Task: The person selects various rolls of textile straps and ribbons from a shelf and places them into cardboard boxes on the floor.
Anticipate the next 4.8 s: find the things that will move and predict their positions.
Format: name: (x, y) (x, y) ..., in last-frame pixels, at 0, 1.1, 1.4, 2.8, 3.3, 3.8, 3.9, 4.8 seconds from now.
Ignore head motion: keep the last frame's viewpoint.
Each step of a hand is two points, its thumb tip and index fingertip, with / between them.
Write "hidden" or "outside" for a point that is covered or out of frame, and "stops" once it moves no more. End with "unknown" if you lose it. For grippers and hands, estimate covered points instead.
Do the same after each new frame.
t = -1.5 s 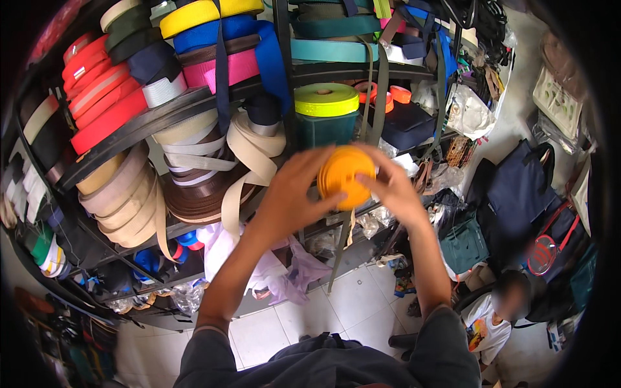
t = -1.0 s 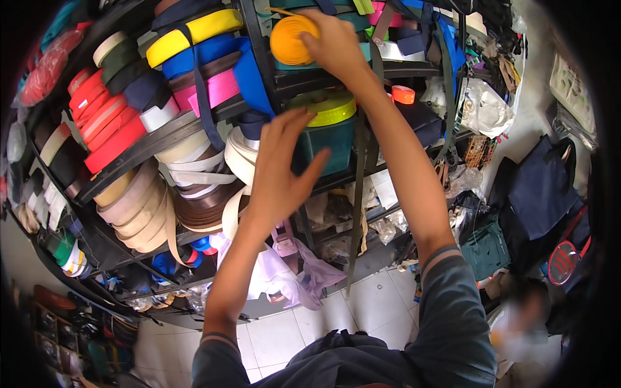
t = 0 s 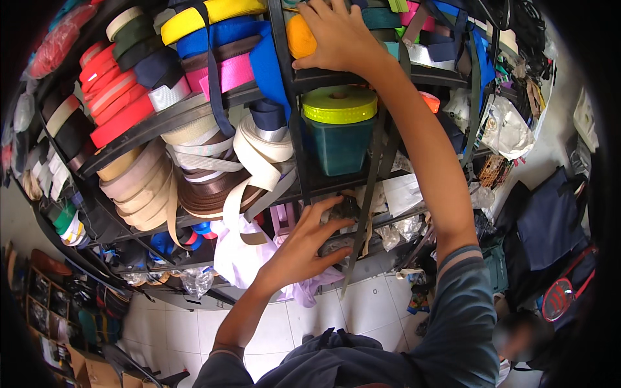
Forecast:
left hand: (347, 252)/(353, 225) (334, 272)/(341, 248) (338, 277)/(345, 254) (228, 353)/(251, 363) outside outside unknown
right hand: (301, 63)/(305, 4) (305, 40)/(303, 8) (300, 39)/(298, 15) (283, 295)/(273, 290) (220, 367)/(217, 369) outside outside unknown

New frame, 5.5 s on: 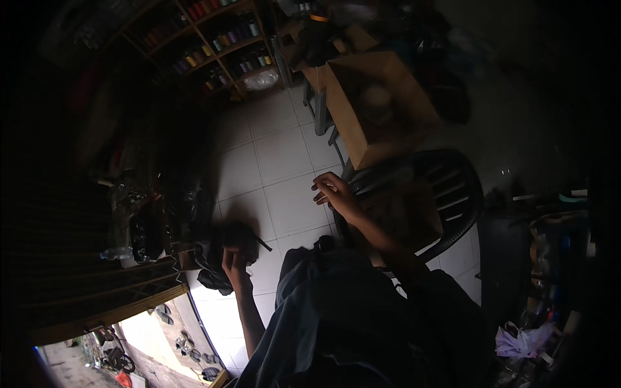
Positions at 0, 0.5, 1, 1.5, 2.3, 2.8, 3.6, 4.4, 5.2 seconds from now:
large white webbing roll: (376, 98) (376, 98) (376, 98) (376, 98) (372, 111) (375, 108) (386, 66) (424, 35) (444, 18)
left hand: (239, 248)/(241, 250) (242, 128)/(246, 129) (316, 63)/(323, 67) (361, 88)/(358, 95) (368, 103)/(356, 109) (373, 101)/(360, 103) (383, 56)/(380, 53) (414, 0)/outside outside
right hand: (319, 183)/(316, 182) (338, 119)/(335, 120) (384, 109)/(379, 110) (392, 105)/(386, 106) (376, 113)/(378, 127) (380, 112)/(380, 128) (360, 96)/(372, 92) (375, 62)/(390, 63) (383, 37)/(391, 34)

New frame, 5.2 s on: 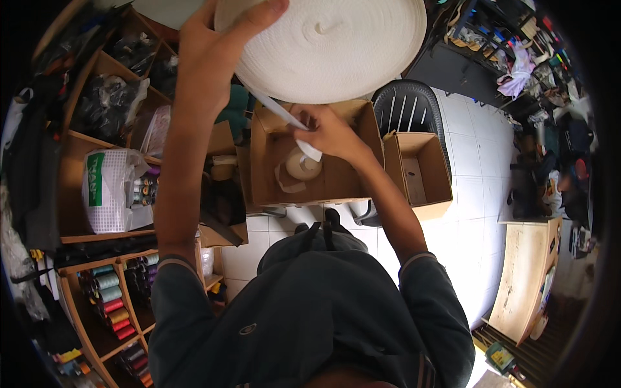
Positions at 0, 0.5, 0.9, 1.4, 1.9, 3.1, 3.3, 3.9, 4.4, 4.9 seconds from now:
large white webbing roll: (322, 34) (223, 40) (157, 25) (182, 41) (308, 122) (513, 312) (517, 324) (549, 291) (543, 267) (540, 260)
left hand: (263, 6)/outside (147, 26)/(164, 9) (117, 27)/(107, 14) (137, 45)/(145, 34) (294, 121)/(303, 71) (507, 312)/(523, 273) (512, 325)/(531, 291) (549, 288)/(561, 268) (537, 266)/(546, 266) (553, 247)/(555, 232)
right hand: (293, 137)/(290, 122) (395, 101)/(402, 95) (480, 52)/(489, 45) (527, 157)/(532, 156) (464, 257)/(470, 250) (499, 317)/(503, 303) (498, 333)/(504, 310) (511, 299)/(518, 293) (526, 287)/(532, 276) (532, 271)/(534, 264)

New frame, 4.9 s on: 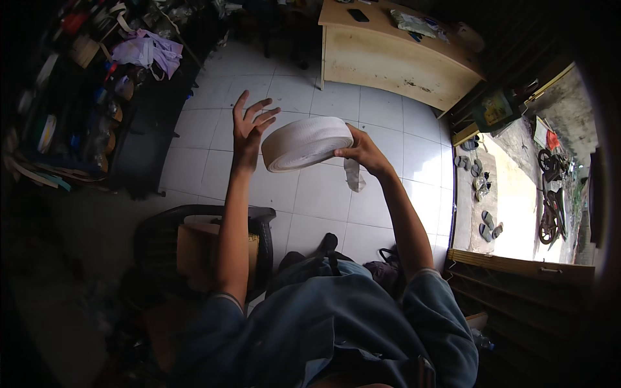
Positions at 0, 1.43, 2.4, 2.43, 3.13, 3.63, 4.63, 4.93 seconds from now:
large white webbing roll: (307, 144) (207, 48) (148, 56) (145, 58) (132, 65) (137, 51) (141, 45) (147, 42)
left hand: (268, 132)/(262, 93) (194, 49)/(188, 45) (152, 61)/(143, 70) (151, 61)/(143, 69) (127, 71)/(120, 72) (125, 53)/(117, 54) (143, 53)/(133, 57) (142, 48)/(136, 47)
right hand: (332, 155)/(329, 133) (234, 51)/(229, 50) (161, 52)/(160, 58) (159, 54)/(158, 59) (154, 51)/(142, 51) (151, 45)/(149, 50) (162, 28)/(153, 32) (162, 31)/(154, 39)

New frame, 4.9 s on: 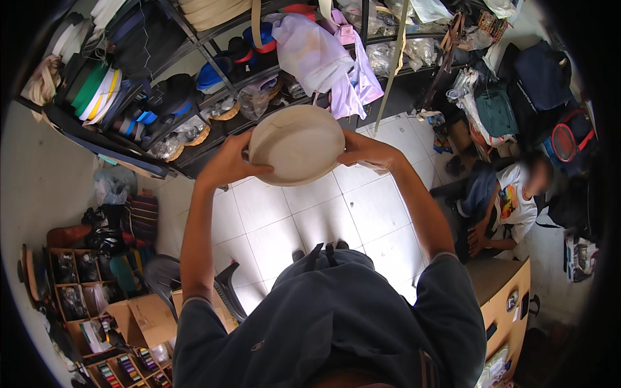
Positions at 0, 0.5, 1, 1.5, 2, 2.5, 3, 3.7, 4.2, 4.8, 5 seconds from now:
large white webbing roll: (297, 145) (294, 138) (224, 131) (177, 124) (152, 109) (150, 109) (131, 78) (86, 6) outside stops
left hand: (271, 171)/(270, 133) (279, 167)/(261, 142) (221, 153)/(205, 144) (161, 143)/(161, 132) (139, 128)/(141, 121) (140, 125)/(137, 123) (116, 101)/(116, 97) (61, 33)/(75, 16) (85, 5)/(94, 10) (96, 31)/(91, 28) (120, 100)/(121, 101)
right hand: (338, 158)/(324, 130) (331, 145)/(323, 133) (284, 164)/(263, 131) (220, 105)/(208, 85) (181, 88)/(182, 79) (180, 80)/(182, 82) (146, 89)/(155, 47) unknown

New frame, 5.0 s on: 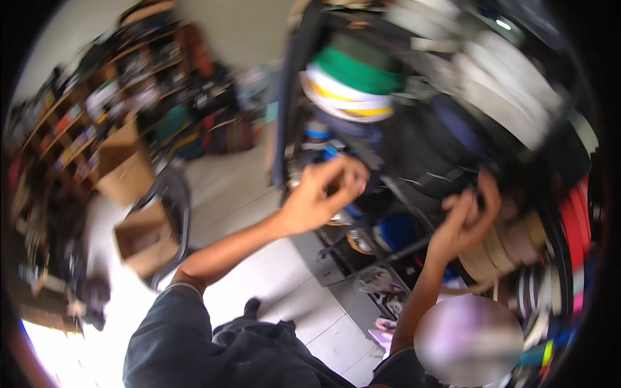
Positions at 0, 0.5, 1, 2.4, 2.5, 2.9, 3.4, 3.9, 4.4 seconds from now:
smaller white webbing roll: hidden hidden hidden hidden hidden (133, 172) (133, 172) (147, 193) (147, 187)
left hand: (359, 182)/(358, 179) (137, 296)/(148, 306) (88, 324)/(97, 332) (38, 252)/(44, 241) (41, 242)/(46, 235) (56, 202)/(59, 201) (105, 159)/(109, 161) (144, 188)/(145, 192) (145, 185)/(148, 184)
right hand: (463, 187)/(477, 176) (241, 277)/(239, 267) (139, 270)/(140, 266) (65, 210)/(59, 215) (68, 205)/(62, 209) (86, 186)/(86, 187) (110, 185)/(114, 185) (107, 185)/(113, 186) (106, 187)/(113, 189)

